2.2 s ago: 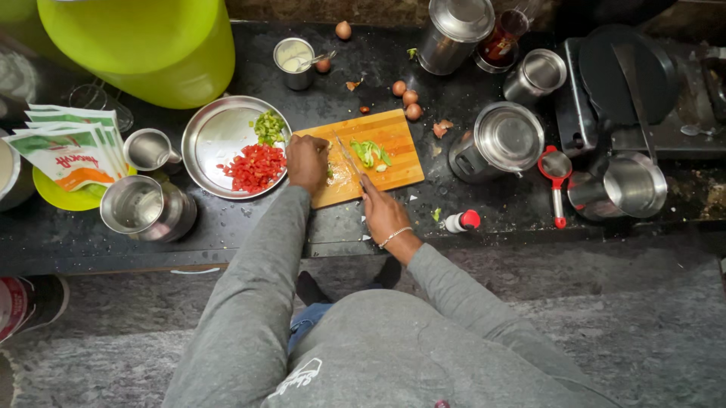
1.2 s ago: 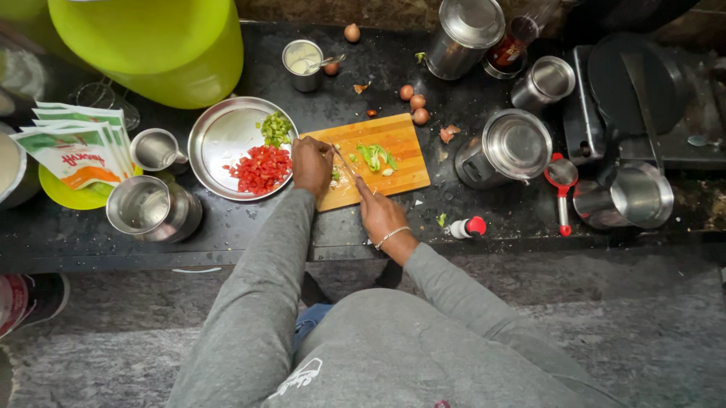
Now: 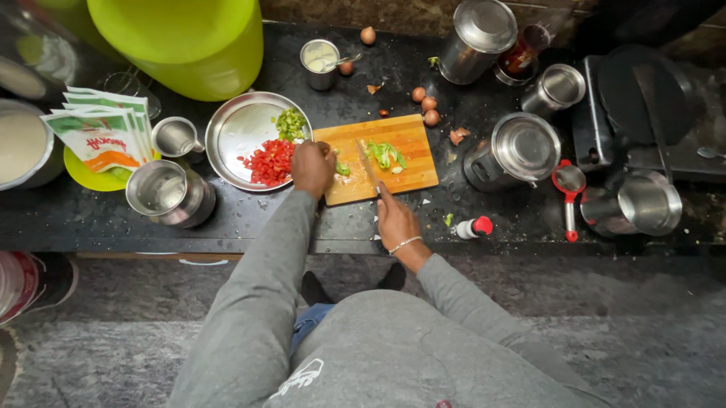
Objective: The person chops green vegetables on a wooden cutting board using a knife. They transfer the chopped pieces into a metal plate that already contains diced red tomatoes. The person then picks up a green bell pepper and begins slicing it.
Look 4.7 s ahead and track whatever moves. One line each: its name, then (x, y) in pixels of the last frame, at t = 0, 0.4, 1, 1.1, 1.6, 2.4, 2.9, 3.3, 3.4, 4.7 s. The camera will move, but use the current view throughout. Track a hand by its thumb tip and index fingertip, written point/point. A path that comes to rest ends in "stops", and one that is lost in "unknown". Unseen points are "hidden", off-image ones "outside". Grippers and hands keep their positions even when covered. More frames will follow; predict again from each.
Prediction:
kitchen knife: (371, 172) (368, 169) (361, 170) (361, 169) (376, 178) (358, 176) (377, 175) (368, 177) (370, 174) (355, 172)
green bell pepper piece: (341, 168) hidden hidden hidden (341, 173) (340, 163) (346, 165) (348, 153) (347, 153) (349, 165)
left hand: (332, 154)/(326, 149) (342, 153)/(341, 151) (350, 153)/(346, 151) (349, 153)/(346, 152) (339, 149)/(336, 148) (335, 165)/(332, 160) (340, 164)/(335, 150) (340, 158)/(336, 157) (342, 157)/(338, 151) (334, 153)/(332, 158)
right hand: (380, 203)/(382, 183) (377, 197)/(377, 175) (371, 198)/(368, 175) (371, 198)/(368, 175) (387, 214)/(386, 191) (369, 208)/(366, 187) (382, 204)/(384, 181) (378, 211)/(377, 187) (379, 211)/(378, 186) (356, 210)/(361, 182)

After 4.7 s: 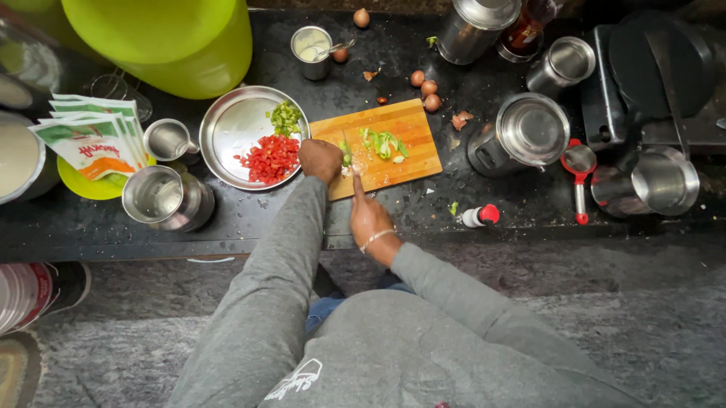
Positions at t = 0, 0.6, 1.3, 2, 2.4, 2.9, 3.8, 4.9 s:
kitchen knife: (352, 162) (361, 175) (358, 165) (367, 164) (350, 162) (370, 168) (364, 166) (352, 168)
left hand: (328, 144)/(328, 148) (331, 153)/(324, 143) (333, 153)/(333, 148) (338, 157)/(331, 147) (337, 157)/(336, 153) (333, 161)/(328, 152) (334, 160)/(329, 150) (335, 155)/(330, 151)
right hand: (354, 202)/(358, 172) (377, 211)/(374, 184) (368, 201)/(366, 174) (375, 201)/(374, 174) (362, 197)/(357, 170) (379, 203)/(378, 177) (374, 201)/(371, 175) (364, 198)/(359, 174)

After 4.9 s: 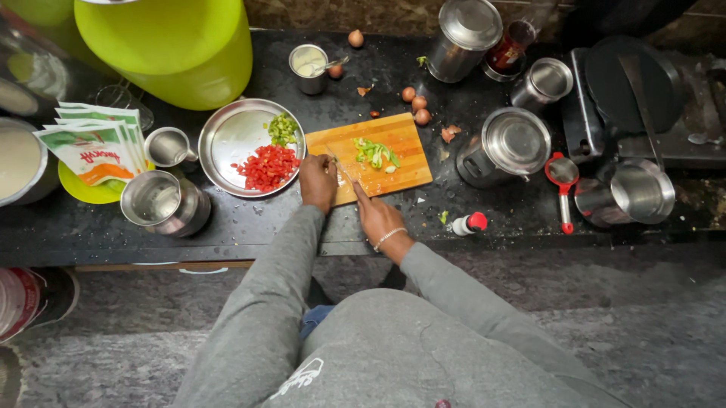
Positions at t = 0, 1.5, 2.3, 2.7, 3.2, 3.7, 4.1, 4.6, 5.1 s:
kitchen knife: (349, 176) (343, 169) (392, 164) (402, 159) (368, 180) (353, 169) (363, 178) (359, 182) (343, 170)
left hand: (333, 163)/(328, 160) (335, 164)/(333, 161) (360, 143)/(360, 136) (369, 136)/(366, 136) (334, 156)/(335, 152) (340, 164)/(339, 162) (332, 163)/(333, 160) (333, 164)/(330, 160) (327, 162)/(328, 158)
right hand: (361, 205)/(356, 181) (356, 203)/(353, 177) (399, 202)/(401, 175) (409, 201)/(412, 175) (379, 214)/(377, 190) (366, 205)/(362, 182) (375, 212)/(371, 188) (369, 214)/(365, 190) (355, 198)/(349, 174)

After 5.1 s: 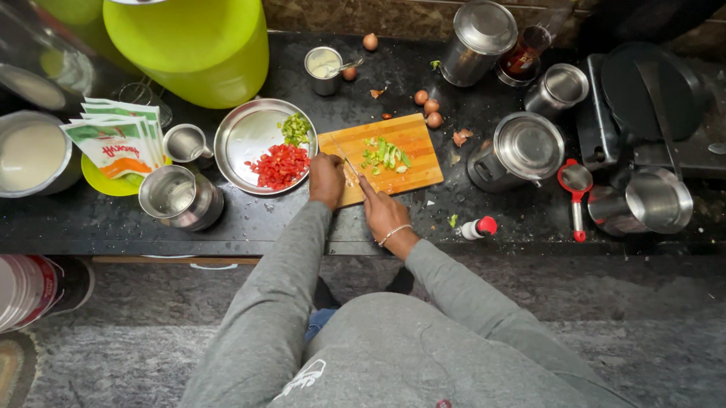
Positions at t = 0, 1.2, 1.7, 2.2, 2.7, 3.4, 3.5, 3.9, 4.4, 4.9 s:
kitchen knife: (354, 171) (377, 179) (412, 163) (383, 168) (375, 174) (370, 169) (369, 169) (369, 168) (372, 170) (354, 172)
thin green pepper strip: hidden hidden hidden (349, 150) (345, 167) (355, 161) (354, 162) (350, 161) (341, 162) (342, 162)
left hand: (339, 164)/(340, 160) (351, 157)/(347, 158) (380, 132)/(380, 130) (334, 142)/(331, 141) (327, 154)/(325, 157) (350, 164)/(351, 162) (349, 165)/(349, 162) (347, 166)/(345, 162) stops
right hand: (365, 199)/(360, 176) (388, 213)/(387, 189) (417, 202)/(421, 178) (395, 200)/(395, 179) (386, 202)/(385, 181) (381, 202)/(379, 179) (380, 201)/(377, 179) (381, 202)/(378, 181) (381, 199)/(378, 177) (370, 203)/(365, 178)

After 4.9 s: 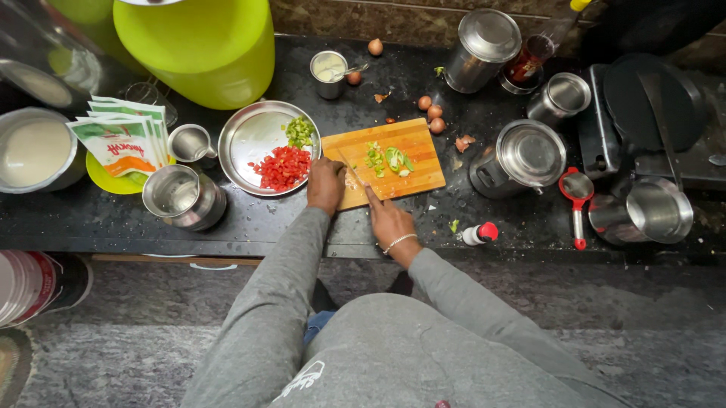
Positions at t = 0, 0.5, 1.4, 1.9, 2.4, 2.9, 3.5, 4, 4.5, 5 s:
kitchen knife: (356, 177) (365, 171) (355, 174) (379, 181) (354, 175) (373, 188) (396, 179) (414, 177) (449, 179) (429, 178)
bunch of green pepper slices: (396, 160) (396, 160) (396, 160) (396, 160) (396, 160) (396, 160) (396, 160) (404, 154) (401, 156) (377, 148)
left hand: (344, 170)/(343, 166) (345, 169)/(346, 166) (344, 171)/(343, 168) (347, 173)/(342, 168) (345, 172)/(346, 170) (347, 165)/(345, 164) (367, 157)/(374, 149) (403, 164)/(396, 159) (399, 161)/(393, 155) (373, 140)/(370, 137)
right hand: (372, 208)/(367, 183) (376, 202)/(373, 179) (367, 205)/(362, 180) (385, 209)/(384, 186) (368, 202)/(363, 180) (386, 220)/(382, 197) (411, 209)/(407, 187) (424, 205)/(424, 184) (448, 199)/(458, 184) (435, 203)/(442, 187)

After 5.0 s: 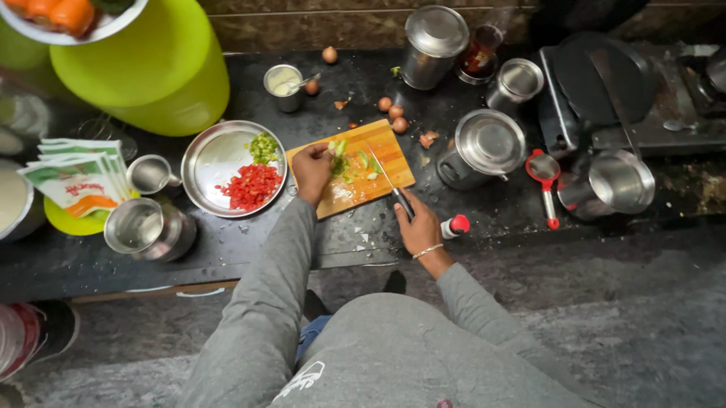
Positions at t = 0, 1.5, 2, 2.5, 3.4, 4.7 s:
kitchen knife: (389, 181) (342, 188) (321, 193) (344, 186) (338, 196) (322, 192)
bunch of green pepper slices: (338, 158) (313, 178) stops
left hand: (332, 150)/(329, 147) (312, 184)/(311, 177) (289, 184)/(285, 184) (311, 179)/(304, 175) (313, 184)/(306, 178) (307, 183)/(306, 183)
right hand: (397, 205)/(403, 188) (356, 216)/(355, 195) (341, 218)/(338, 200) (358, 214)/(357, 194) (357, 228)/(351, 206) (340, 222)/(332, 200)

